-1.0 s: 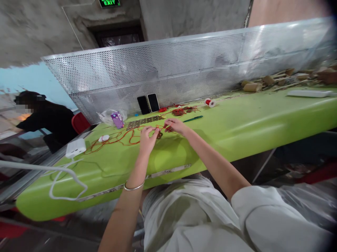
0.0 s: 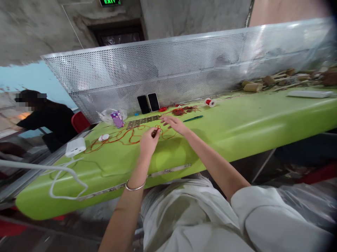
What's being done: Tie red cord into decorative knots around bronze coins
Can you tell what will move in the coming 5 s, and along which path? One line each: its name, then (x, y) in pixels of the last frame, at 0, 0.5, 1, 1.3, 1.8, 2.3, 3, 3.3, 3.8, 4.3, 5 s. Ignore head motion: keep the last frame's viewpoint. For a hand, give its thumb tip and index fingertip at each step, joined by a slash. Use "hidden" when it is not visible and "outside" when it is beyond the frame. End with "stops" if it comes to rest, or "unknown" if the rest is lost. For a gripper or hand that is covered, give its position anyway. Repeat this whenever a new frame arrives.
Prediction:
bronze coin charm with red cord: (155, 132) (158, 133) (156, 132) (155, 131) (155, 131) (156, 131) (157, 132) (156, 132) (157, 132) (162, 132) (161, 130)
right hand: (164, 120)/(160, 120) (162, 127)/(163, 128) (162, 125)/(164, 129) (162, 125)/(163, 129) (162, 125)/(163, 129) (162, 126)/(162, 129) (162, 126)/(162, 129) (162, 126)/(162, 129) (161, 125)/(160, 127) (162, 127)/(160, 132) (162, 128)/(162, 127)

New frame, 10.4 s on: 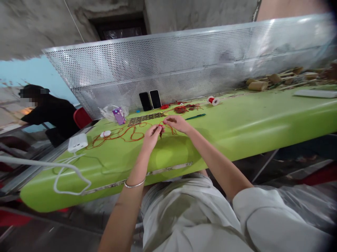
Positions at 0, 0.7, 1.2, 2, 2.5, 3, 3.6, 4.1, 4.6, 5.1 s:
bronze coin charm with red cord: (160, 131) (157, 131) (154, 132) (150, 130) (152, 132) (153, 132) (152, 132) (157, 132) stops
left hand: (162, 125)/(163, 128) (158, 125)/(159, 127) (154, 124)/(155, 127) (148, 123)/(149, 124) (151, 125)/(151, 127) (152, 125)/(152, 127) (152, 125)/(152, 126) (158, 126)/(158, 128) (163, 129)/(163, 130) (163, 130)/(162, 130)
right hand: (164, 122)/(163, 123) (161, 132)/(162, 133) (160, 135)/(161, 135) (166, 120)/(165, 122) (186, 103)/(180, 105) (163, 130)/(160, 127) (161, 137)/(160, 135) (161, 134)/(159, 125) (163, 136)/(157, 128) (176, 104)/(175, 106)

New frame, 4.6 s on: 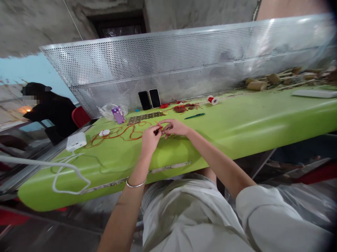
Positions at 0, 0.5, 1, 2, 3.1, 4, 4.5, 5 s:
bronze coin charm with red cord: (158, 131) (158, 131) (164, 132) (157, 130) (160, 127) (160, 118) (165, 123) (162, 122)
left hand: (163, 128)/(162, 129) (163, 129)/(162, 129) (166, 131)/(165, 133) (158, 125)/(159, 126) (161, 124)/(164, 124) (163, 117)/(161, 113) (165, 124)/(165, 123) (163, 123)/(163, 117)
right hand: (162, 135)/(157, 127) (176, 102)/(175, 105) (165, 69)/(163, 71) (166, 125)/(169, 129) (163, 121)/(163, 124) (166, 114)/(168, 117) (165, 121)/(167, 123) (166, 120)/(170, 122)

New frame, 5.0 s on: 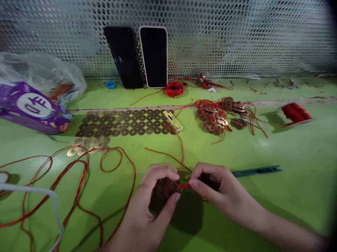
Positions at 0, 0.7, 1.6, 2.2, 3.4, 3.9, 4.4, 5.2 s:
bronze coin charm with red cord: (173, 188) (174, 191) (173, 192) (173, 194) (175, 192) (187, 198) (182, 201) (176, 202)
left hand: (173, 193)/(178, 180) (170, 195)/(178, 193) (174, 192)/(181, 189) (174, 192)/(183, 195) (173, 193)/(180, 189) (184, 210)/(187, 193) (177, 201)/(183, 196) (176, 203)/(184, 201)
right hand: (186, 184)/(195, 194) (185, 185)/(187, 191) (187, 192)/(185, 193) (188, 197)/(186, 196) (190, 197)/(190, 193) (196, 207)/(197, 201) (199, 212)/(196, 211) (192, 208)/(192, 197)

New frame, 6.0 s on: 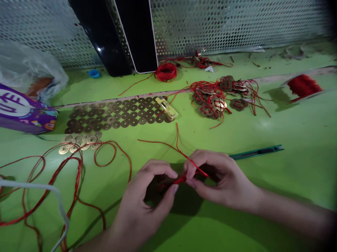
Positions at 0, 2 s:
left hand: (170, 184)/(176, 179) (173, 190)/(178, 191)
right hand: (190, 182)/(188, 181) (192, 191)/(196, 187)

